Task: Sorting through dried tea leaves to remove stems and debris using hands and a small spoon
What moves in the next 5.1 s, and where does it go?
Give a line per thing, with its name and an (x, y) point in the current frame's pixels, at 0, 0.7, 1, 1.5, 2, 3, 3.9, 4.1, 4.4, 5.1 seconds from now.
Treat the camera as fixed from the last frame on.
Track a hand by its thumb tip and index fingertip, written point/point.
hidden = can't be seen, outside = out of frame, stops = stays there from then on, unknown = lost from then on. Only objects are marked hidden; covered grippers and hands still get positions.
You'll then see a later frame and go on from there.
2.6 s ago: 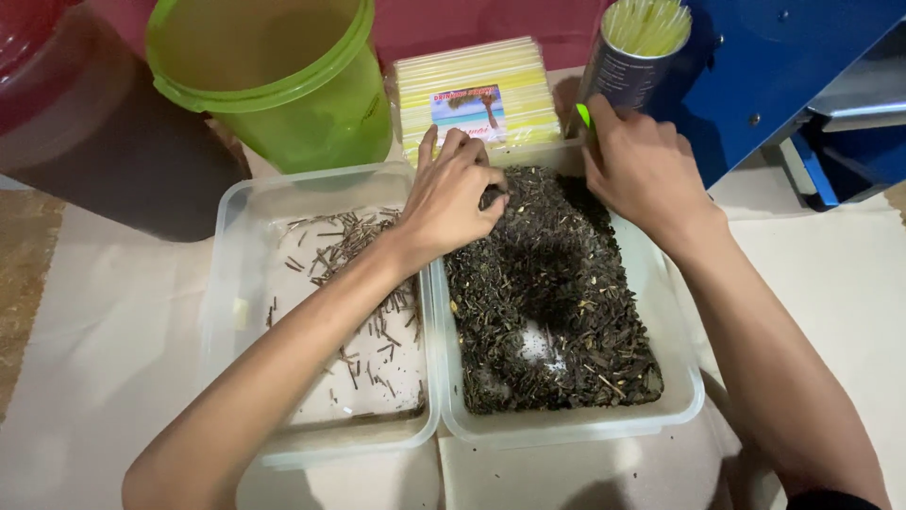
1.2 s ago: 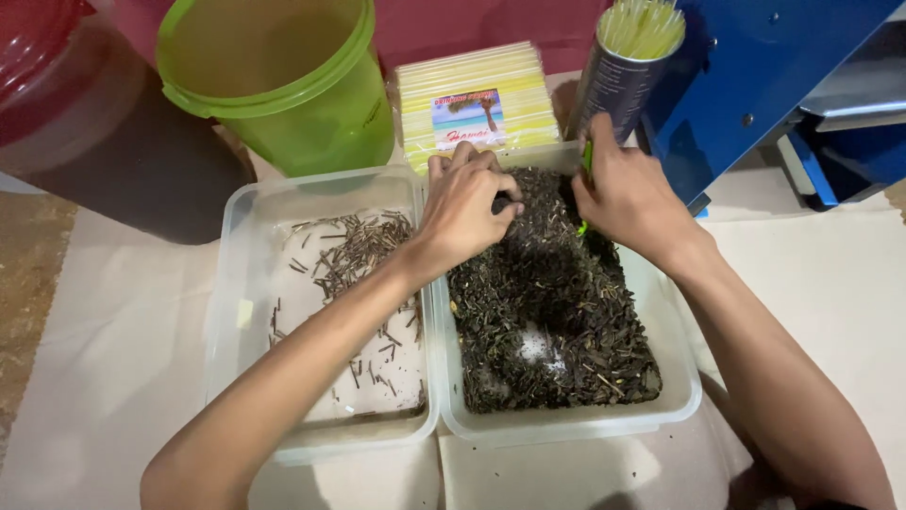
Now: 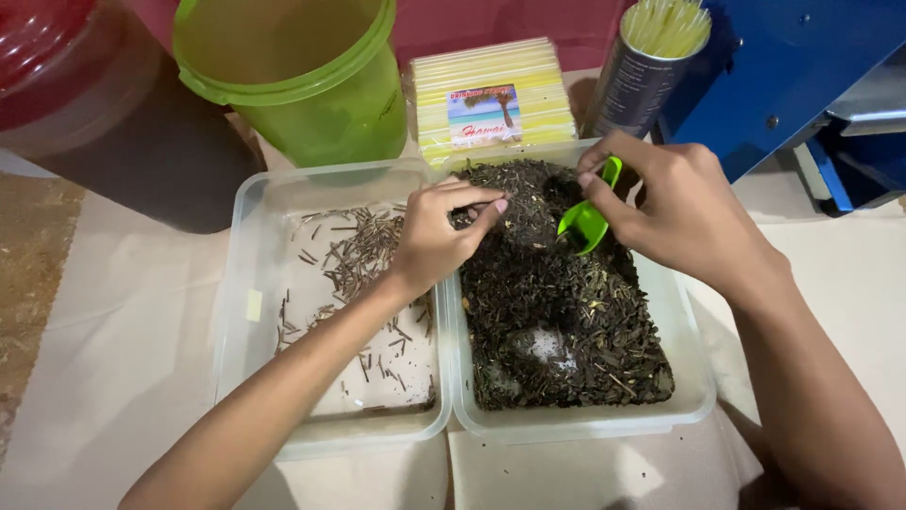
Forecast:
small green plastic spoon: (590, 211) (547, 348) (549, 373) (510, 374) (500, 289) (601, 178) (617, 191) stops
left hand: (506, 206)/(506, 196) (471, 188)/(486, 198) (476, 193)/(491, 203) (481, 193)/(497, 204) (478, 191)/(494, 201) (482, 204)/(489, 218) (511, 219)/(517, 215) (507, 213)/(512, 212) (517, 217)/(514, 204) (521, 220)/(512, 222)
right hand: (589, 182)/(585, 180) (573, 351)/(573, 346) (600, 347)/(572, 359) (553, 376)/(553, 388) (563, 301)/(553, 313) (625, 198)/(622, 156) (628, 183)/(630, 175) (620, 173)/(621, 137) (597, 179)/(595, 156) (544, 226)/(547, 232)

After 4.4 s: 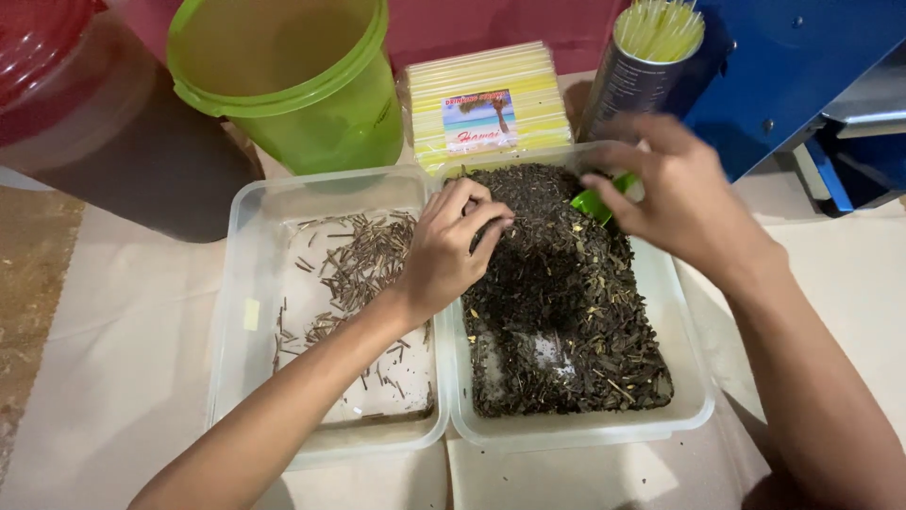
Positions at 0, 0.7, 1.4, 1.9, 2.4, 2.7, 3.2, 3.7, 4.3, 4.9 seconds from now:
left hand: (511, 223)/(507, 210) (515, 227)/(506, 229) (479, 239)/(474, 230) (373, 226)/(382, 206) (458, 205)/(454, 186) (457, 196)/(453, 194) (465, 174)/(470, 166) (464, 190)/(475, 169) (511, 217)/(507, 197) (510, 216)/(511, 211)
right hand: (590, 185)/(587, 161) (537, 233)/(540, 238) (491, 237)/(493, 239) (397, 238)/(383, 227) (540, 162)/(544, 161) (577, 184)/(573, 174) (500, 194)/(491, 181) (496, 205)/(490, 203) (523, 197)/(513, 183) (526, 213)/(518, 199)

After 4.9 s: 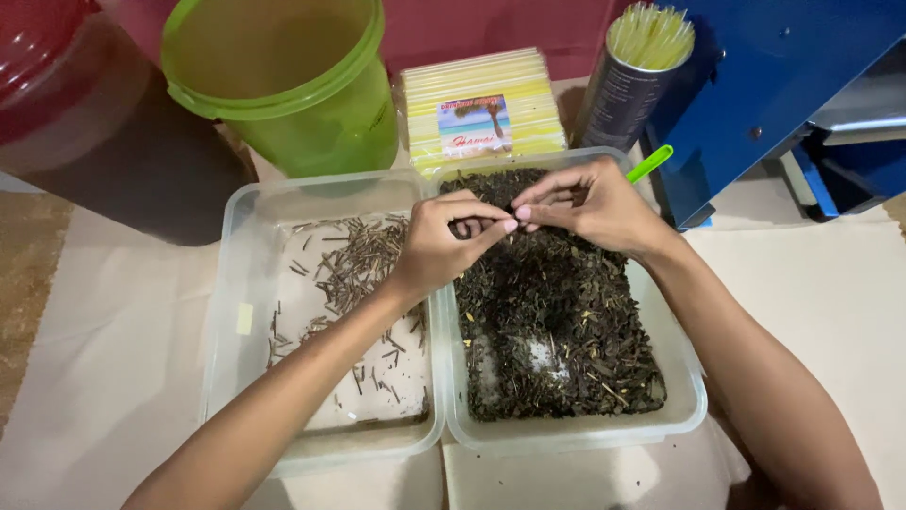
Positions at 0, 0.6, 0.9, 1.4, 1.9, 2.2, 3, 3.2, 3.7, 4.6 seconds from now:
small green plastic spoon: (643, 169) (643, 169) (643, 169) (643, 169) (609, 203) (610, 208) (630, 241) (617, 250) (610, 240) (569, 211)
right hand: (523, 218)/(515, 205) (525, 221)/(516, 204) (521, 231)/(514, 218) (526, 237)/(517, 225) (641, 203)/(642, 179) (648, 214)/(660, 188) (611, 221)/(660, 220) (602, 239)/(624, 241) (601, 226)/(607, 215) (576, 214)/(570, 199)

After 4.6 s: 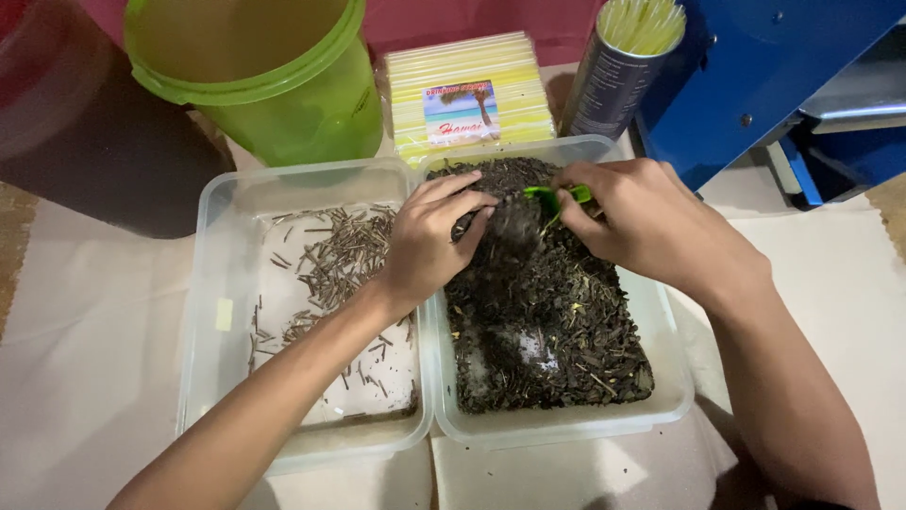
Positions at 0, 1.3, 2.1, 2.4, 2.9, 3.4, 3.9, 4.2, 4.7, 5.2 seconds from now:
small green plastic spoon: (558, 198) (580, 179) (553, 206) (549, 200) (563, 284) (546, 351) (530, 279) (529, 216) (620, 297) (577, 261)
right hand: (564, 202)/(558, 186) (586, 173)/(586, 190) (593, 219)/(550, 193) (584, 216)/(545, 182) (592, 300)/(565, 289) (563, 350)/(562, 341) (551, 284)/(535, 263) (540, 226)/(541, 219) (634, 302)/(643, 295) (577, 266)/(599, 247)

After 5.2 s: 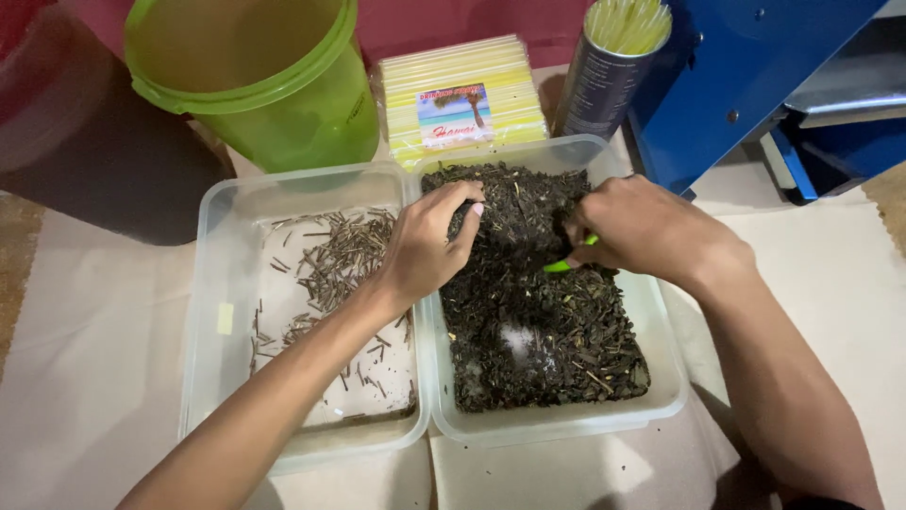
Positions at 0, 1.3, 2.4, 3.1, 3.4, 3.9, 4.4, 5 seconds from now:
small green plastic spoon: (569, 259) (630, 235) stops
thin brown tea stems: hidden hidden (460, 183) (459, 182) (486, 197) (485, 198) (485, 203) (487, 211)
left hand: (477, 208)/(484, 203) (478, 207)/(483, 208) (459, 193)/(466, 191) (458, 188)/(463, 187) (475, 207)/(476, 199) (473, 207)/(477, 197) (474, 207)/(476, 200) (475, 212)/(479, 206)
right hand: (569, 264)/(591, 245) (538, 201)/(539, 193) (520, 191)/(497, 172) (503, 226)/(496, 226) (505, 202)/(503, 200) (499, 199)/(494, 199) (496, 207)/(492, 205) (499, 217)/(491, 219)

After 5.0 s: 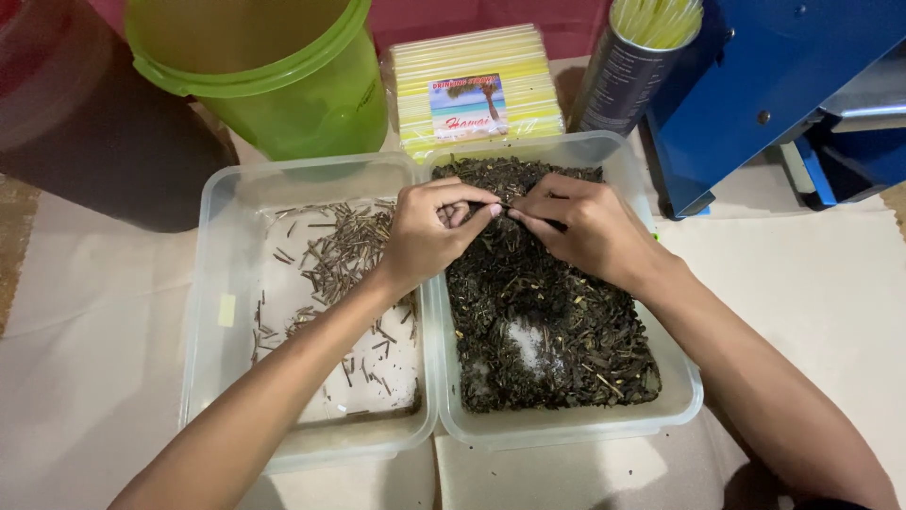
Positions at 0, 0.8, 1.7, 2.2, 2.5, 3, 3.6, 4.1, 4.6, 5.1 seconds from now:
thin brown tea stems: (505, 208) (500, 196) (499, 198) (497, 196) (497, 197) (498, 199) (505, 210) (507, 206) (411, 218) hidden
left hand: (493, 209)/(497, 202) (491, 203)/(493, 197) (488, 201)/(492, 196) (487, 201)/(488, 197) (488, 202)/(492, 199) (486, 200)/(491, 198) (494, 213)/(499, 205) (496, 210)/(508, 198) (413, 221)/(411, 199) (376, 223)/(388, 208)
right hand: (518, 215)/(509, 217) (536, 197)/(532, 192) (575, 178)/(566, 166) (553, 200)/(548, 189) (550, 198)/(545, 186) (538, 189)/(536, 183) (514, 223)/(506, 218) (517, 213)/(505, 211) (422, 227)/(406, 209) (425, 213)/(410, 207)

